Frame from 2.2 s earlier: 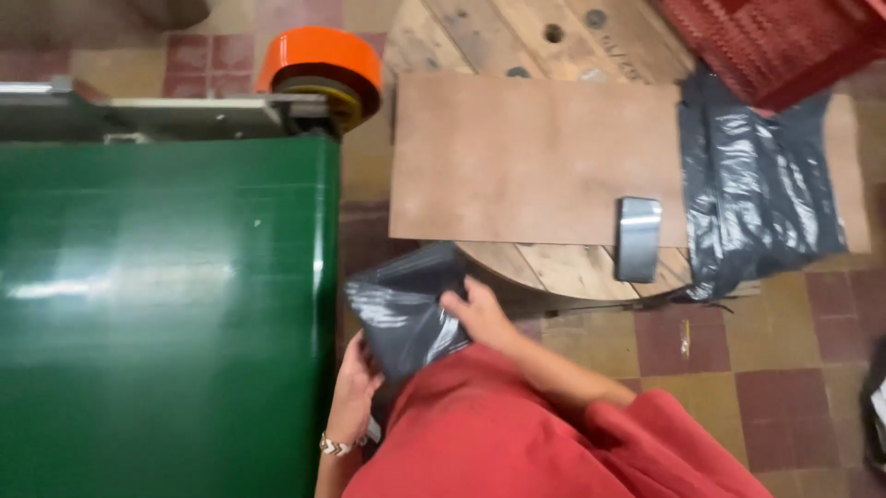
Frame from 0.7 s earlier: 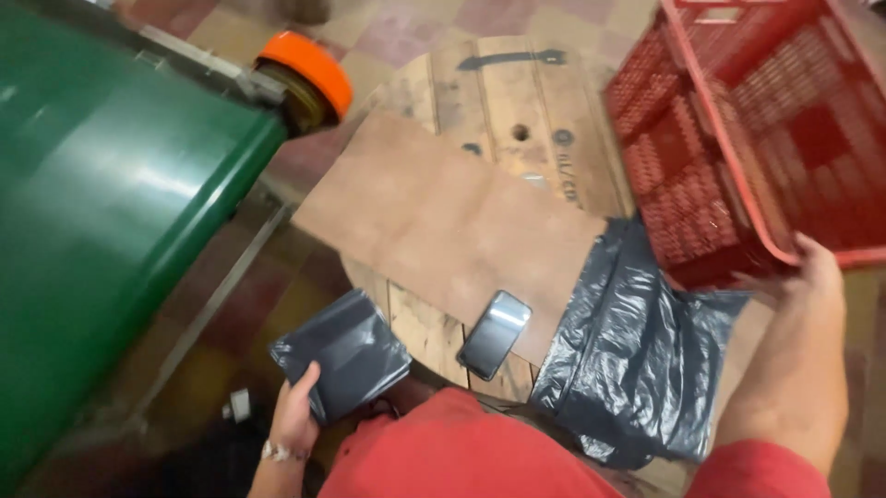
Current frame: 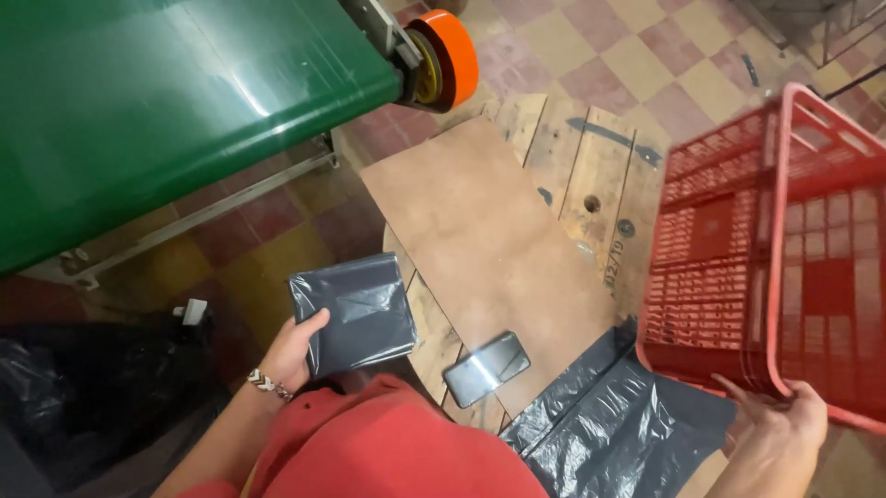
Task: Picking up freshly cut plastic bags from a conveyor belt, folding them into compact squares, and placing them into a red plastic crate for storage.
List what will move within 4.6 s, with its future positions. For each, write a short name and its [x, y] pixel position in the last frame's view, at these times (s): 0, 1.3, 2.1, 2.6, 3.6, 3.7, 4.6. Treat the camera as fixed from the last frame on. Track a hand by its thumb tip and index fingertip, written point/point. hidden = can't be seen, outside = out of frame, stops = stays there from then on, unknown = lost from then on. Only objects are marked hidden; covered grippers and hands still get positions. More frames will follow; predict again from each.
red plastic crate: [768, 263] [605, 208] [435, 89] stops
black plastic bag: [354, 314] [404, 315] [590, 141] hidden hidden hidden hidden
left hand: [329, 310]/[341, 311] [378, 307]/[377, 302] [277, 238]/[308, 248] [183, 212]/[208, 210] [188, 149]/[164, 106] [177, 138]/[140, 112] outside
right hand: [784, 379]/[735, 379] [650, 327]/[713, 310] [608, 159]/[626, 142] [554, 184]/[571, 182] [256, 52]/[268, 61] [244, 27]/[257, 28] outside

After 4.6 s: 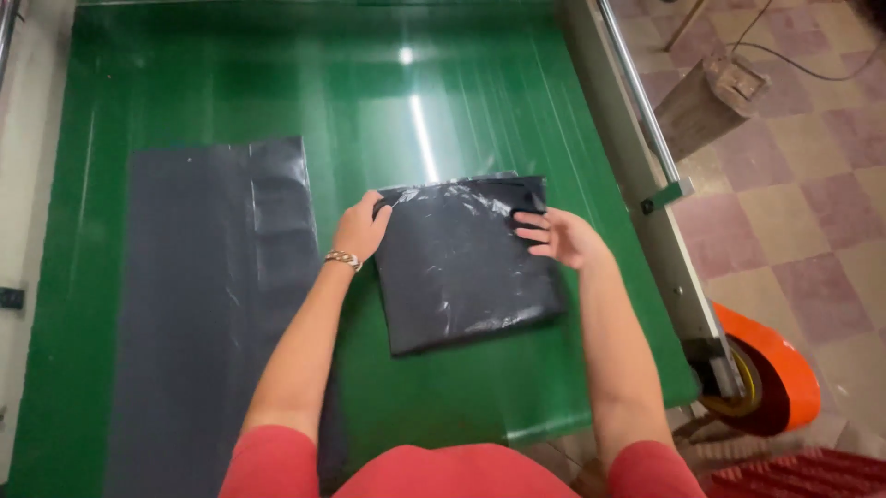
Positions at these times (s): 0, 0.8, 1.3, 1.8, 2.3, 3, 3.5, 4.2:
black plastic bag: [468, 263] [458, 249] [462, 287] [474, 281] [482, 289] [504, 296] stops
left hand: [389, 209]/[384, 203] [410, 230]/[438, 239] [375, 286]/[374, 278] [463, 311]/[448, 266] [434, 348]/[423, 340] [474, 280]/[460, 282] [343, 488]/[311, 422] [284, 466]/[268, 437]
right hand: [542, 217]/[524, 206] [494, 199]/[494, 172] [539, 303]/[530, 295] [448, 284]/[465, 245] [448, 360]/[443, 316] [526, 309]/[520, 310] [383, 420]/[372, 399] [317, 421]/[296, 431]

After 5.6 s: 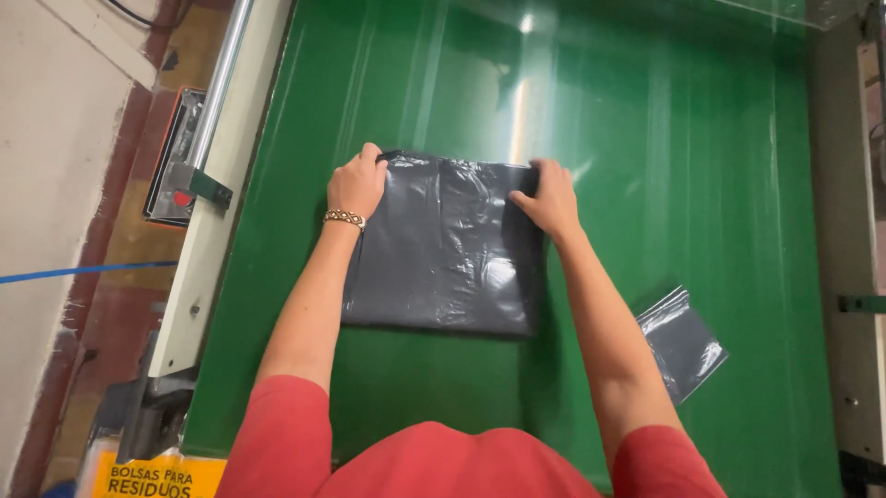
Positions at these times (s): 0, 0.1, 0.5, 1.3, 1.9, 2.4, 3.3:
black plastic bag: [443, 245] [442, 241] [446, 243] [429, 285] [463, 294] [474, 300] [642, 318]
left hand: [384, 164]/[376, 159] [383, 169]/[372, 152] [383, 191]/[430, 211] [375, 328]/[372, 320] [441, 264]/[430, 287] [480, 295]/[471, 286] [668, 312]/[649, 297]
right hand: [515, 197]/[533, 165] [506, 194]/[525, 160] [507, 201]/[514, 192] [486, 347]/[479, 324] [487, 346]/[479, 337] [497, 349]/[498, 333] [686, 365]/[736, 362]

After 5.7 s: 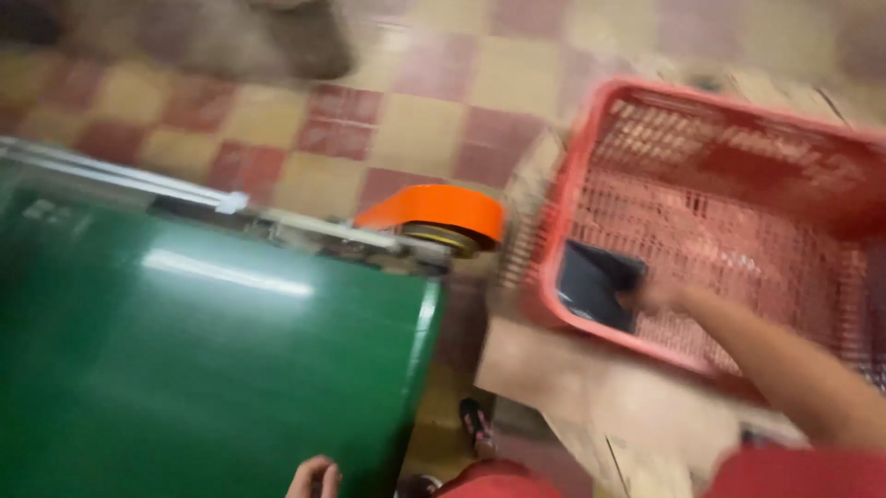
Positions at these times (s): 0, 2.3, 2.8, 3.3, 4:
left hand: [332, 466]/[332, 463] outside outside outside outside

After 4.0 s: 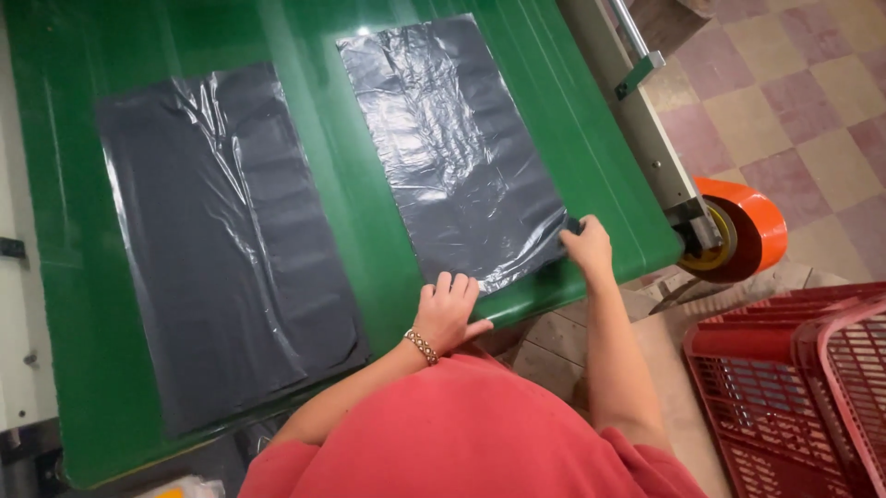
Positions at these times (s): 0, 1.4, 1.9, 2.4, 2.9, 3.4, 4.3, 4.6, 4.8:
black plastic bag: [454, 155] [443, 163] [439, 161] [439, 188] [444, 197] [440, 201] [480, 223] stops
left hand: [490, 322]/[471, 284] [371, 142]/[362, 146] [429, 160]/[424, 157] [345, 165]/[380, 173] [429, 203]/[418, 173] [409, 249]/[389, 203] [448, 208]/[435, 215] [445, 221]/[425, 208] [409, 294]/[379, 267]
right hand: [562, 234]/[577, 228] [502, 113]/[509, 110] [482, 122]/[490, 111] [514, 216]/[507, 211] [462, 217]/[464, 182] [474, 202]/[494, 160] [504, 239]/[500, 238] [521, 246]/[521, 249] [450, 279]/[446, 279]

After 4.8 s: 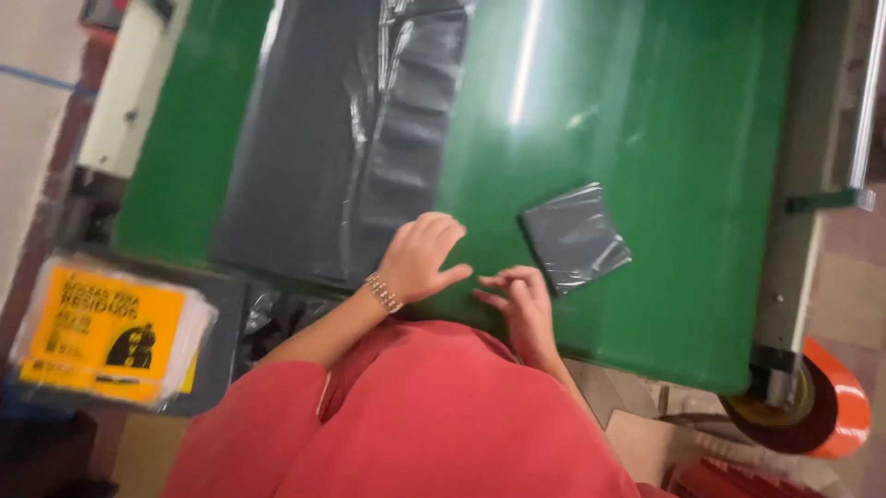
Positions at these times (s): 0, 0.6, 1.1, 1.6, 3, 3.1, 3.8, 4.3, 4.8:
black plastic bag: [346, 131] [351, 123] [349, 126] [352, 150] [386, 134] [376, 150] [369, 165] [359, 164] [375, 205]
left hand: [475, 271]/[462, 229] [377, 268]/[390, 247] [245, 242]/[256, 233] [227, 246]/[232, 238] [294, 42]/[349, 76] [260, 41]/[330, 75] [336, 136]/[324, 97] [293, 194]/[292, 138] [343, 227]/[349, 228]
right hand: [519, 281]/[513, 278] [425, 267]/[404, 217] [376, 248]/[372, 243] [418, 297]/[419, 279] [444, 86]/[445, 75] [433, 128]/[428, 120] [368, 195]/[380, 162] [387, 180]/[421, 134] [345, 255]/[332, 237]

